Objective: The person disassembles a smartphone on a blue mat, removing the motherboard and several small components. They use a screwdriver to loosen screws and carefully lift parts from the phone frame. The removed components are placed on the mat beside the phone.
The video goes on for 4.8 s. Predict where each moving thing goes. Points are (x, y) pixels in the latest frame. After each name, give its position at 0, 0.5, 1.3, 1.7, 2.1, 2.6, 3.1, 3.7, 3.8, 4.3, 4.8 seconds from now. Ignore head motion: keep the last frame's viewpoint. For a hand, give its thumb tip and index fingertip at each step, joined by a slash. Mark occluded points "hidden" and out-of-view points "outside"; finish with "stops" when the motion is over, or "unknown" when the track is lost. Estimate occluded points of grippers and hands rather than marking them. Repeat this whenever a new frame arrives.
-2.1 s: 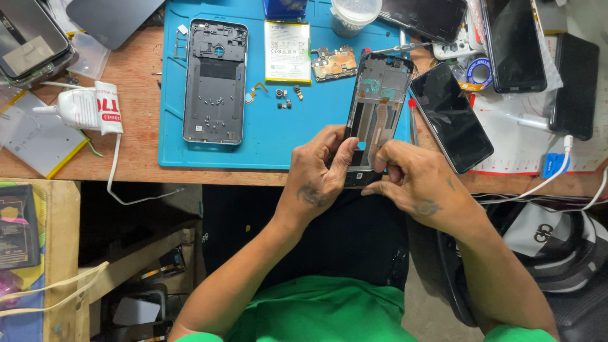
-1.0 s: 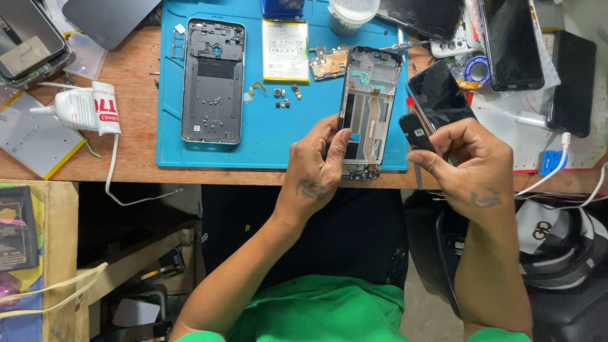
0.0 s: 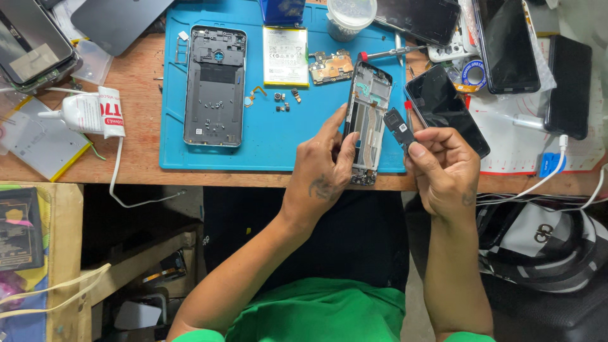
small black speaker module: (400, 130) (380, 158) (355, 165) (343, 161) (340, 160) (350, 164) (352, 164) (354, 163) (352, 162) stops
left hand: (356, 136)/(348, 104) (349, 147)/(347, 130) (344, 172)/(349, 150) (342, 171)/(344, 151) (341, 171)/(346, 151) (340, 169)/(345, 149) (341, 172)/(346, 151) (341, 170)/(345, 148) (343, 170)/(345, 145) (342, 159)/(339, 144) (332, 178)/(340, 143)
right hand: (415, 146)/(419, 135) (395, 170)/(400, 159) (366, 178)/(377, 156) (343, 180)/(343, 149) (344, 177)/(338, 162) (383, 178)/(376, 181) (358, 197)/(354, 177) (352, 182)/(365, 153) (355, 180)/(365, 156) (353, 174)/(364, 161) (358, 172)/(367, 154)

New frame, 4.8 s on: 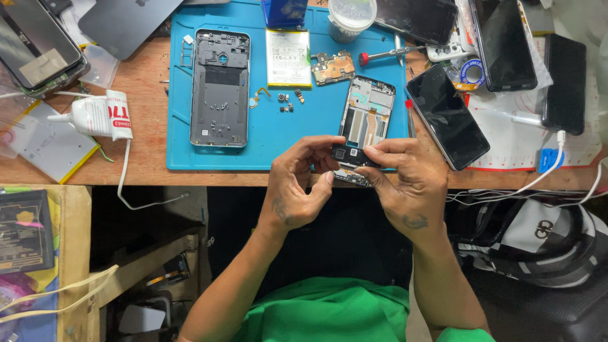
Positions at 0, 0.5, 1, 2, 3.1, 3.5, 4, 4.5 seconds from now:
small black speaker module: (354, 156) (349, 159) (352, 158) (349, 159) (356, 157) (355, 166) (355, 177) (288, 120)
left hand: (334, 176)/(340, 142) (319, 145)/(337, 151) (332, 153)/(338, 149) (330, 153)/(332, 146) (303, 150)/(318, 158) (300, 148)/(316, 151) (328, 169)/(332, 161) (250, 158)/(255, 147)
right hand: (358, 170)/(367, 152) (355, 173)/(363, 155) (356, 173)/(364, 154) (352, 173)/(362, 155) (356, 174)/(368, 149) (445, 322)/(456, 318) (356, 192)/(370, 169) (306, 136)/(298, 110)

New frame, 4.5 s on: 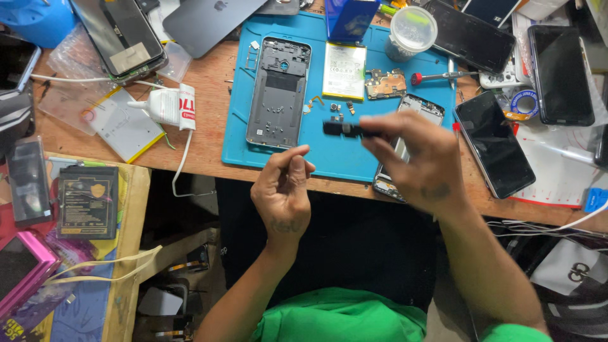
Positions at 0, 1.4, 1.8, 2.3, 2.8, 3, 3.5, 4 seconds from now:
small black speaker module: (349, 129) (284, 64) stops
left hand: (306, 160)/(312, 151) (382, 202)/(376, 172) (387, 207)/(385, 179) stops
right hand: (363, 146)/(362, 121) (440, 156)/(444, 149) (421, 201)/(430, 191) (412, 199)/(422, 186) (406, 201)/(416, 182) (405, 198)/(415, 188) (419, 199)/(427, 188) (414, 196)/(423, 184)

